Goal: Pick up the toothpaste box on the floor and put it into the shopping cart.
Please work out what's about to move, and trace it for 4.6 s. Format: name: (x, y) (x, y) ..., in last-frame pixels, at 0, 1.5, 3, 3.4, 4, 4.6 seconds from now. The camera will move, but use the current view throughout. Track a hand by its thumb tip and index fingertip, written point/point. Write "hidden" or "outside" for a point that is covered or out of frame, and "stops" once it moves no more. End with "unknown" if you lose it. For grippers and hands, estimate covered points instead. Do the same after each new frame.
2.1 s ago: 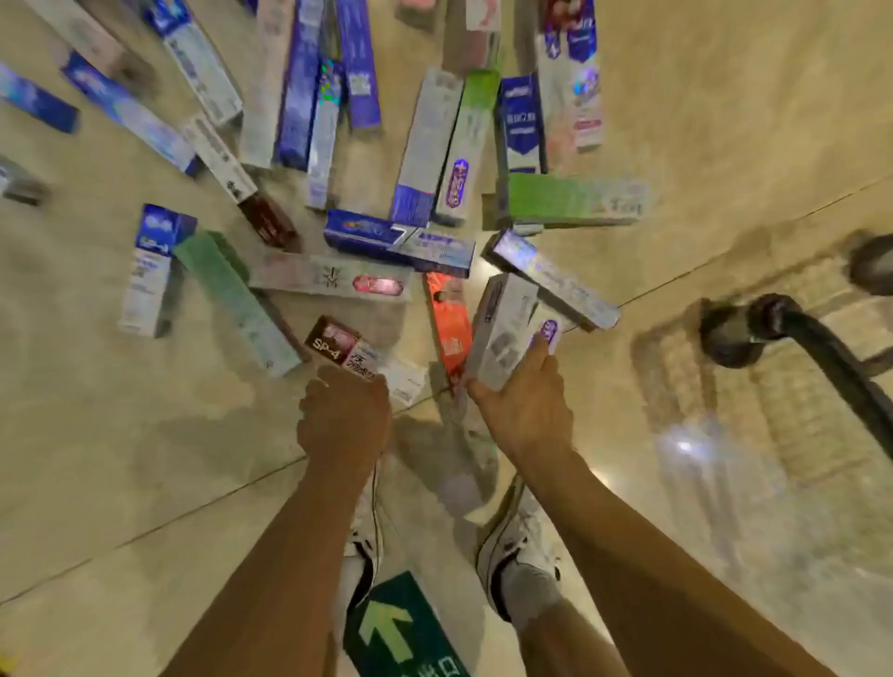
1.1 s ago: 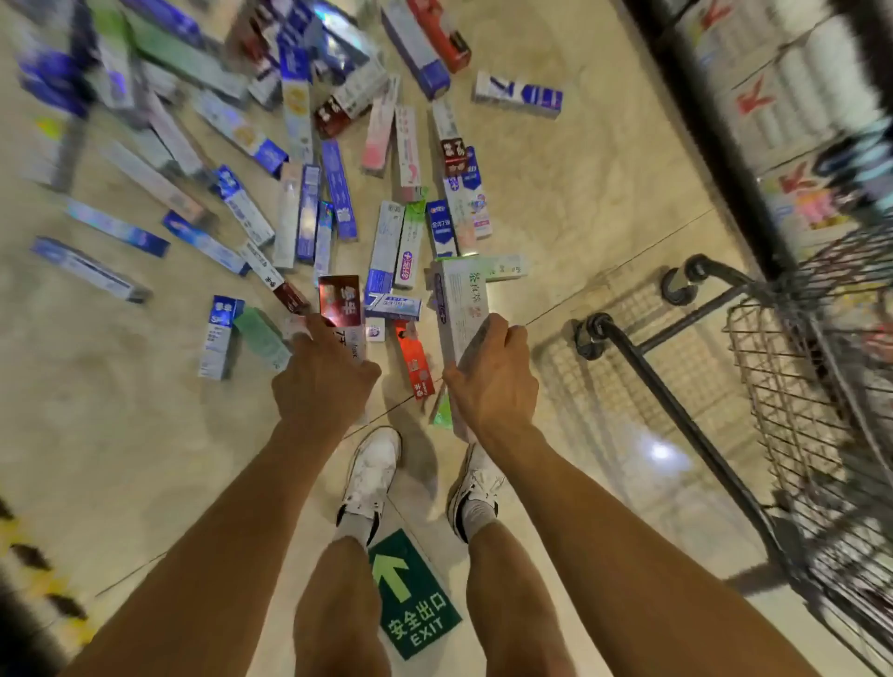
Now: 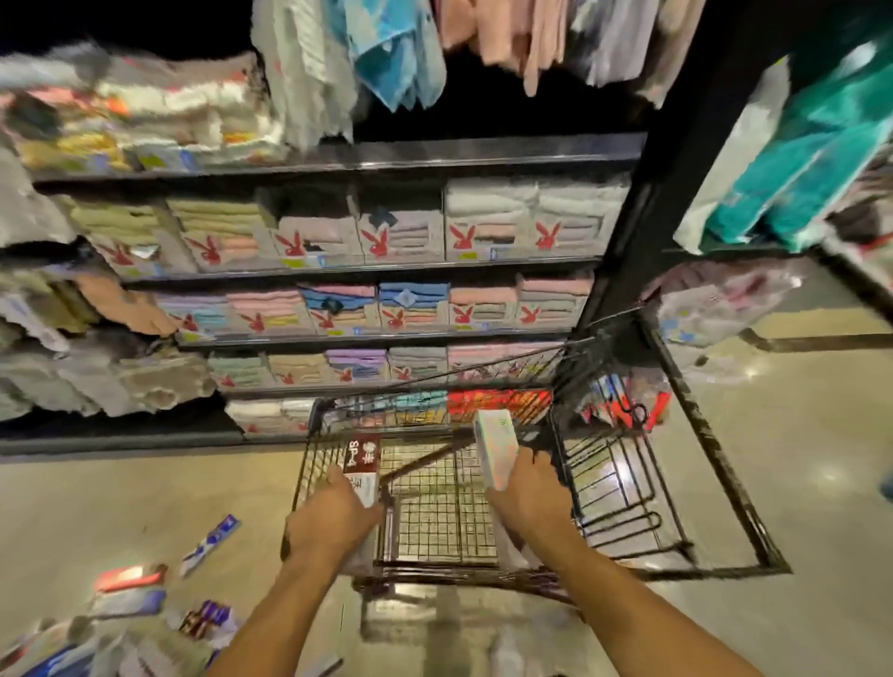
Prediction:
red and white SP-4 toothpaste box: (361, 472) (411, 454) hidden (414, 465) stops
long white and peach toothpaste box: (504, 482) (504, 461) hidden (503, 455) stops
left hand: (390, 498)/(344, 487) (425, 464)/(404, 453) outside outside outside outside
right hand: (483, 485)/(519, 460) (490, 461)/(511, 449) (26, 607)/(53, 542) outside outside outside/(299, 671)

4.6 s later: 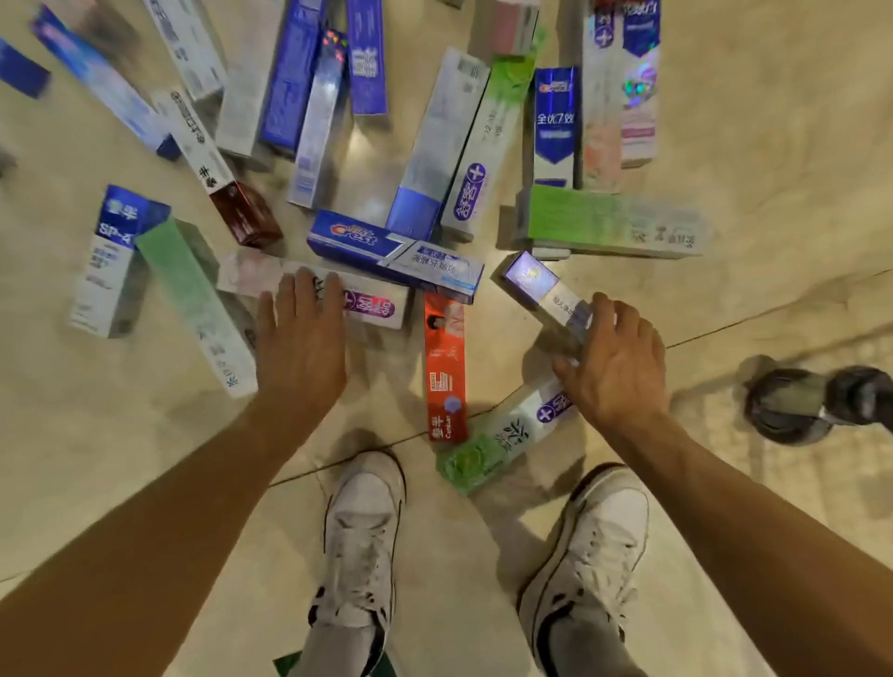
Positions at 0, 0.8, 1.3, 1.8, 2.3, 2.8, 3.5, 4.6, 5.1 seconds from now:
white and pink tea toothpaste box with purple logo: (314, 290) (252, 335) hidden hidden hidden hidden hidden hidden hidden
silver toothpaste box with blue end: (565, 307) (666, 348) hidden hidden hidden hidden outside hidden hidden
left hand: (325, 340)/(323, 286) (241, 397)/(216, 319) unknown
right hand: (558, 355)/(601, 310) (657, 391)/(698, 365) unknown

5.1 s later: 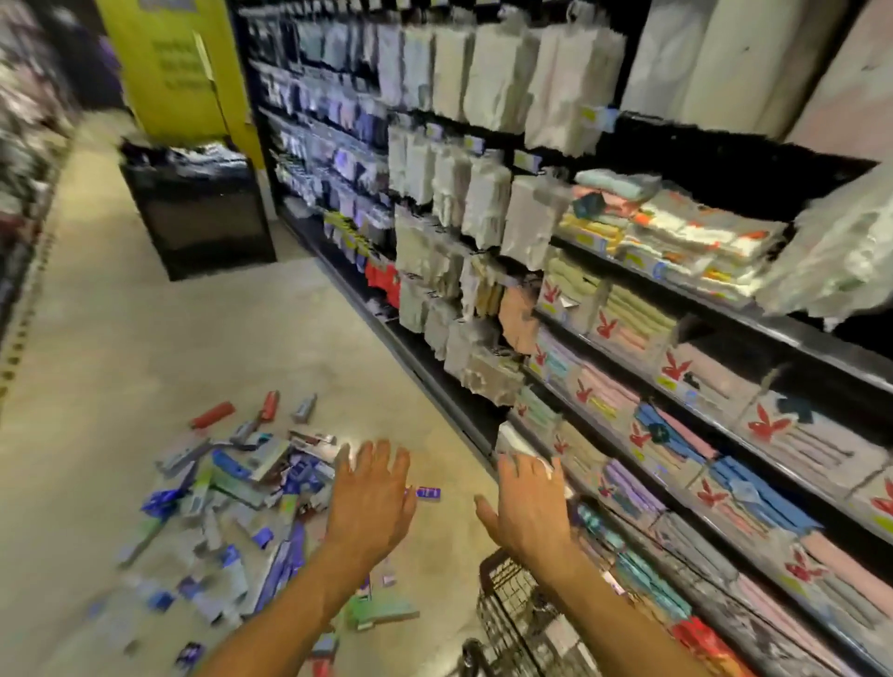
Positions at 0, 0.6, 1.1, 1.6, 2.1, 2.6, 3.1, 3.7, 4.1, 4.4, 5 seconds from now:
mint green toothpaste box: hidden hidden (203, 661) outside outside (202, 614) (250, 550) (500, 619) (605, 625) (610, 579) (557, 584)
orange-red toothpaste box: outside outside outside outside outside (274, 620) (345, 584) outside outside outside outside
left hand: (406, 497)/(393, 466) (172, 591)/(170, 562) outside outside outside (208, 660)/(180, 636) (259, 578)/(238, 525) (524, 666)/(499, 605) (634, 663)/(615, 607) (636, 603)/(613, 556) (578, 603)/(559, 567)
right hand: (471, 496)/(495, 464) (245, 552)/(279, 524) outside/(314, 650) outside/(326, 670) outside/(305, 676) (255, 614)/(284, 579) (317, 565)/(360, 542) outside outside (748, 672)/outside outside

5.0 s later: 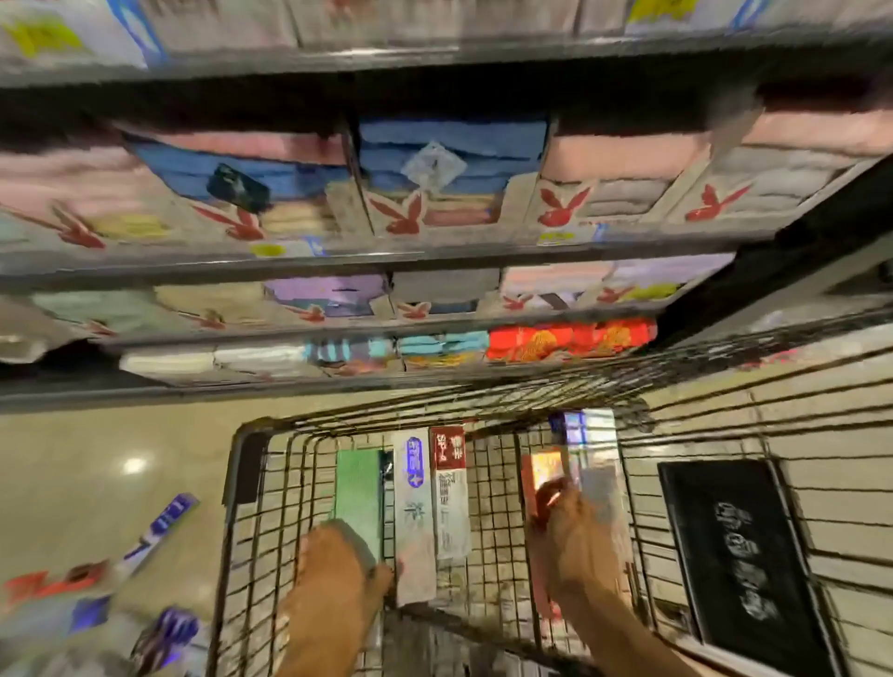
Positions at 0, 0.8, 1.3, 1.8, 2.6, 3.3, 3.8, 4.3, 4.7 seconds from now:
mint green toothpaste box: (359, 537) (382, 507) stops
orange-red toothpaste box: (550, 530) (548, 474) hidden hidden (552, 454) stops
left hand: (396, 557)/(337, 538) (399, 517)/(368, 495) (399, 571)/(367, 528) unknown
right hand: (533, 514)/(550, 496) (538, 463)/(559, 441) (513, 519)/(527, 479) unknown

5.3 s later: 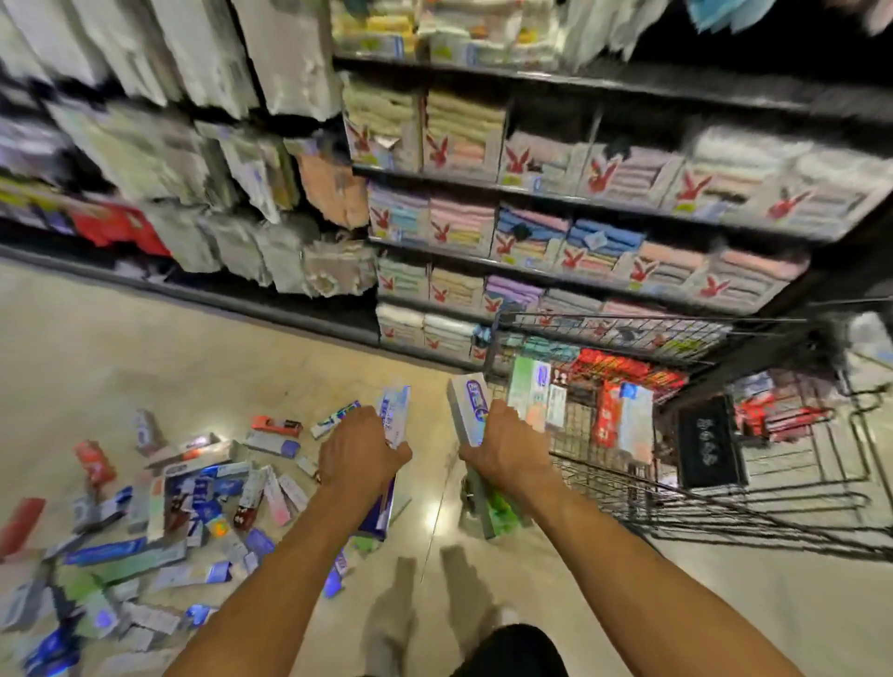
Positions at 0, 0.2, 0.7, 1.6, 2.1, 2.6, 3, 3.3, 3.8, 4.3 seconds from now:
blue and silver Crest 7 toothpaste box: (384, 461) (446, 417) (541, 365) (517, 380) (502, 382) stops
white and green toothpaste box with purple logo: (484, 455) (554, 421) (668, 390) (600, 416) (588, 409) stops
left hand: (412, 446)/(379, 436) (479, 400)/(442, 387) (572, 352)/(546, 335) (532, 377)/(518, 367) (511, 377)/(499, 372) (510, 366)/(501, 360) (522, 365)/(518, 356) (558, 325)/(549, 311) (487, 279)/(455, 266) (278, 465)/(238, 450)
right hand: (460, 445)/(492, 416) (523, 410)/(557, 381) (641, 369)/(679, 353) (596, 396)/(608, 395) (581, 398)/(599, 395) (579, 391)/(607, 385) (589, 381)/(604, 382) (607, 338)/(614, 334) (526, 268)/(516, 238) (325, 418)/(314, 371)

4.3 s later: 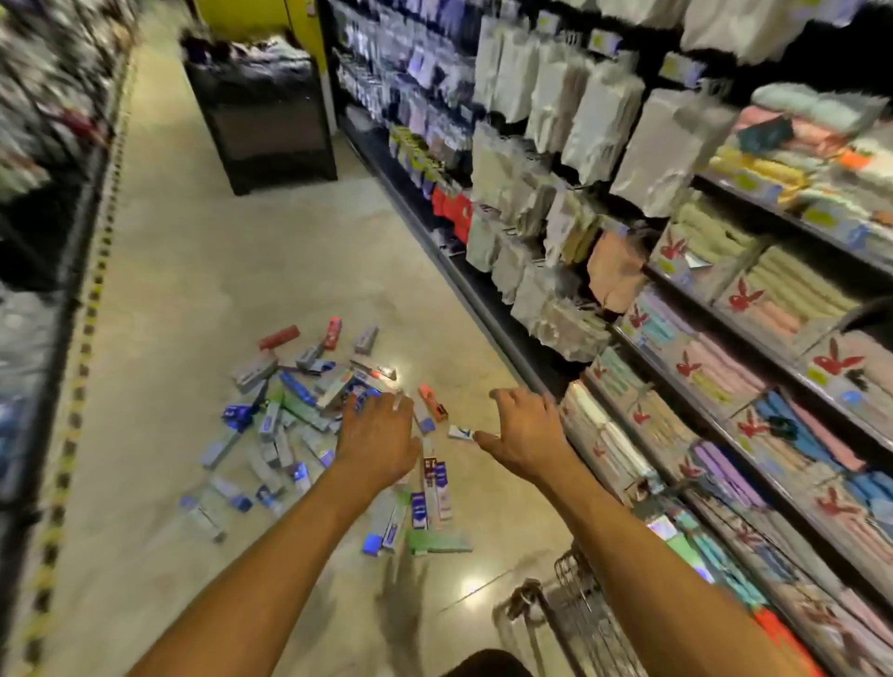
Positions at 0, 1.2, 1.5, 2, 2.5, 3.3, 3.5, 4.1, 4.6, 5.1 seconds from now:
silver and blue toothpaste box with barcode: (378, 526) (378, 526) (378, 526) (381, 523) (377, 490) (405, 374) (458, 387) (674, 581) (772, 640) (722, 646)
lime green and silver toothpaste box: (440, 542) (440, 542) (440, 542) (440, 541) (430, 492) (485, 404) (531, 442) outside outside outside
left hand: (418, 435)/(406, 404) (368, 516)/(366, 499) (372, 525)/(370, 511) (388, 524)/(375, 514) (384, 487)/(368, 472) (420, 374)/(406, 343) (472, 396)/(462, 359) (721, 631)/(701, 550) outside/(799, 607) (773, 670)/(738, 632)
right hand: (470, 434)/(490, 395) (424, 530)/(436, 504) (431, 548)/(440, 523) (438, 548)/(438, 530) (423, 504)/(435, 492) (470, 389)/(504, 393) (519, 425)/(562, 433) outside outside outside

